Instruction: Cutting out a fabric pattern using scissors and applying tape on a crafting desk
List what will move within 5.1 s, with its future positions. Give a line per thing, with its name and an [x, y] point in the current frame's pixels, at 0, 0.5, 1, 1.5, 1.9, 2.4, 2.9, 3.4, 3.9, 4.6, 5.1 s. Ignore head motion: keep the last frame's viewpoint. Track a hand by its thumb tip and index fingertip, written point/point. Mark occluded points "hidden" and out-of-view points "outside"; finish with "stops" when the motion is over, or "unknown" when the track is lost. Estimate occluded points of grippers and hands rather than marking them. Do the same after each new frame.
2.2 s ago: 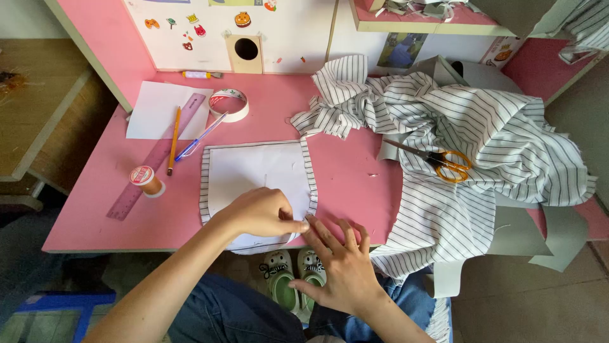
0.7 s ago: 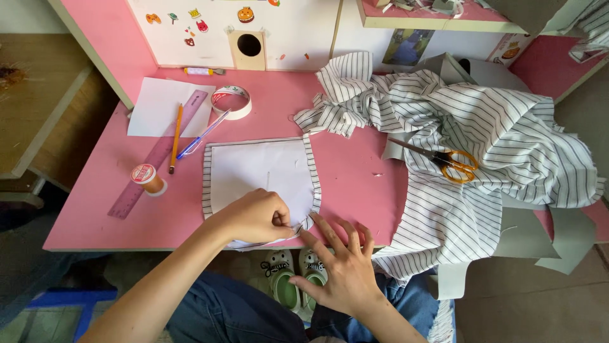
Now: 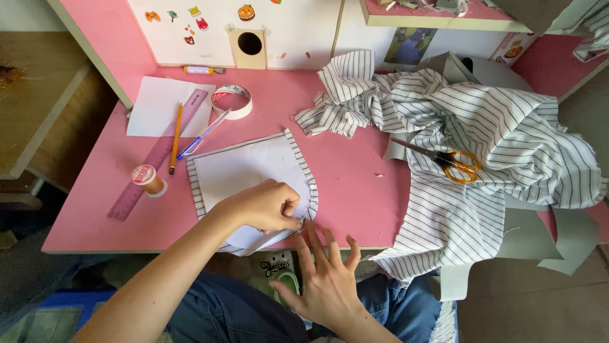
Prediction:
striped fabric piece with white paper pattern: [254, 184] [243, 184] [244, 182] [241, 178] [244, 177] [242, 175] [242, 175] [246, 178] [243, 185] stops
left hand: [296, 228]/[280, 216] [286, 231]/[265, 234] [277, 223]/[264, 217] [281, 222]/[266, 223] [273, 221]/[254, 223] [277, 224]/[259, 227] [262, 226]/[255, 235] [269, 229]/[259, 216] [276, 234]/[273, 175] [259, 223]/[261, 226] [267, 229]/[266, 227]
right hand: [270, 282]/[298, 233] [273, 274]/[298, 217] [275, 279]/[293, 227] [276, 274]/[295, 217] [268, 272]/[290, 214] [258, 284]/[275, 228] [258, 276]/[273, 218] [263, 281]/[276, 223] [261, 278]/[270, 238] [265, 280]/[271, 235] [272, 274]/[279, 233]

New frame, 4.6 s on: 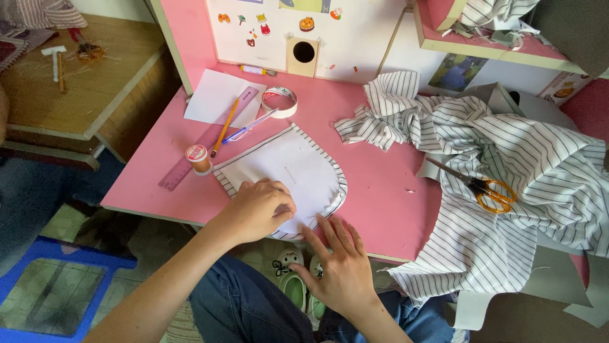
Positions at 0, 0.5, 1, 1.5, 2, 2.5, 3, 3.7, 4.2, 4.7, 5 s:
thin white tape backing strip: hidden hidden hidden hidden hidden hidden hidden hidden hidden [304, 158] [376, 192]
left hand: [290, 214]/[291, 217] [296, 221]/[295, 219] [292, 221]/[294, 218] [294, 219]/[294, 219] [307, 226]/[290, 231] [287, 217]/[283, 229] [304, 227]/[285, 230] [299, 226]/[283, 229] [281, 212]/[276, 212] [309, 160]/[311, 163] [355, 163]/[365, 161]
right hand: [289, 265]/[302, 225] [296, 262]/[309, 224] [301, 261]/[309, 225] [302, 260]/[313, 226] [302, 261]/[314, 228] [302, 261]/[314, 229] [303, 262]/[315, 228] [303, 262]/[316, 227] [306, 262]/[317, 229] [306, 262]/[317, 227] [308, 261]/[327, 219]

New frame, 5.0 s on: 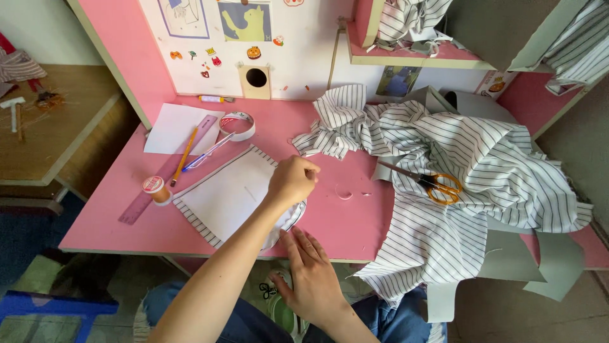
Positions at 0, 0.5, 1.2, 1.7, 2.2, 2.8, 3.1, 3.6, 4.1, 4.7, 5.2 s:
striped fabric piece with white paper pattern: [238, 198] [240, 197] [240, 195] [240, 196] [228, 199] [225, 202] [223, 203] [221, 203] [223, 201] stops
left hand: [307, 175]/[318, 172] [276, 250]/[269, 248] [271, 232]/[255, 244] [274, 236]/[261, 237] [276, 224]/[263, 231] [257, 234]/[245, 227] [265, 238]/[261, 221] [253, 238]/[253, 243] [256, 236]/[246, 246] [256, 241]/[252, 216] [247, 248]/[247, 247]
right hand: [269, 275]/[283, 231] [267, 274]/[281, 234] [267, 273]/[273, 240] [268, 274]/[272, 238] [262, 276]/[277, 225] [260, 279]/[275, 225] [262, 279]/[272, 236] [255, 276]/[270, 232] [256, 276]/[270, 230] [256, 276]/[264, 236] [252, 280]/[261, 233]

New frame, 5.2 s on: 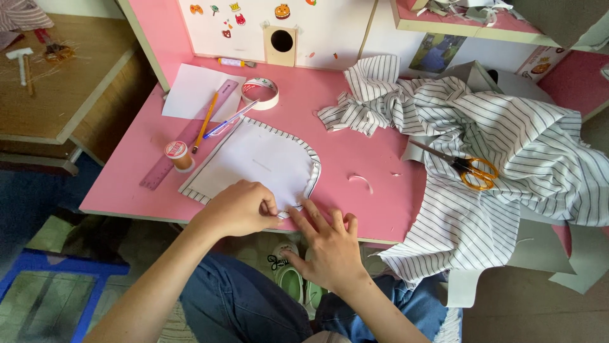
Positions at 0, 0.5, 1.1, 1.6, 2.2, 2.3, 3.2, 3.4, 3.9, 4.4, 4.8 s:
left hand: [277, 221]/[275, 220] [277, 211]/[256, 212] [287, 194]/[258, 193] [274, 209]/[259, 212] [270, 206]/[258, 212] [271, 206]/[258, 208] [266, 206]/[262, 215] [277, 214]/[270, 224] [276, 210]/[271, 215] [273, 215]/[278, 212] [273, 208]/[275, 197]
right hand: [280, 253]/[291, 207] [286, 253]/[297, 208] [273, 254]/[287, 205] [270, 250]/[290, 203] [270, 251]/[289, 203] [267, 249]/[281, 202] [270, 248]/[290, 200] [283, 252]/[298, 216] [270, 251]/[293, 203] stops

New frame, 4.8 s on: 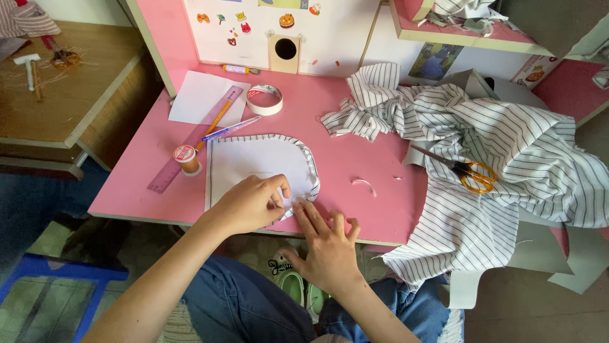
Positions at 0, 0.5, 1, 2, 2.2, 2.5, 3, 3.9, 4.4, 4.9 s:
thin white tape backing strip: [281, 195] [281, 196] [272, 199] [256, 205] [279, 159] [360, 188] [328, 175] [353, 183] stops
left hand: [281, 211]/[283, 200] [285, 213]/[282, 201] [287, 210]/[283, 209] [255, 183]/[259, 171] [268, 142]/[267, 140] [354, 175]/[358, 174] [298, 186]/[307, 184] [319, 168]/[314, 170] [290, 208]/[273, 213] [285, 205]/[274, 209]
right hand: [278, 252]/[297, 204] [284, 249]/[299, 203] [286, 250]/[300, 204] [289, 252]/[302, 206] [289, 252]/[302, 205] [291, 249]/[302, 208] [291, 251]/[302, 205] [296, 249]/[302, 204] [294, 245]/[300, 206] [278, 255]/[293, 214]

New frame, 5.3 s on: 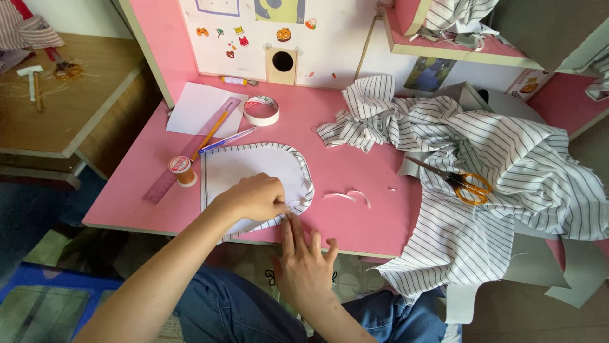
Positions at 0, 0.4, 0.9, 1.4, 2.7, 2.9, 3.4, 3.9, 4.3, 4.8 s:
striped fabric piece with white paper pattern: [254, 187] [253, 188] [251, 186] [247, 187] [260, 185] [260, 184] [258, 184] [266, 183] [275, 181] [274, 182]
left hand: [283, 207]/[264, 202] [271, 217]/[269, 224] [275, 219]/[268, 220] [277, 209]/[262, 211] [292, 207]/[288, 203] [283, 206]/[285, 205] [286, 210]/[284, 207] [285, 218]/[265, 228] [287, 212]/[283, 225] [283, 230]/[291, 225]
right hand: [275, 257]/[289, 217] [276, 256]/[287, 217] [263, 267]/[277, 225] [263, 259]/[277, 216] [282, 258]/[300, 213] [278, 260]/[301, 213] [276, 263]/[292, 209] [280, 257]/[301, 205] [286, 253]/[301, 207] [294, 262]/[299, 227]

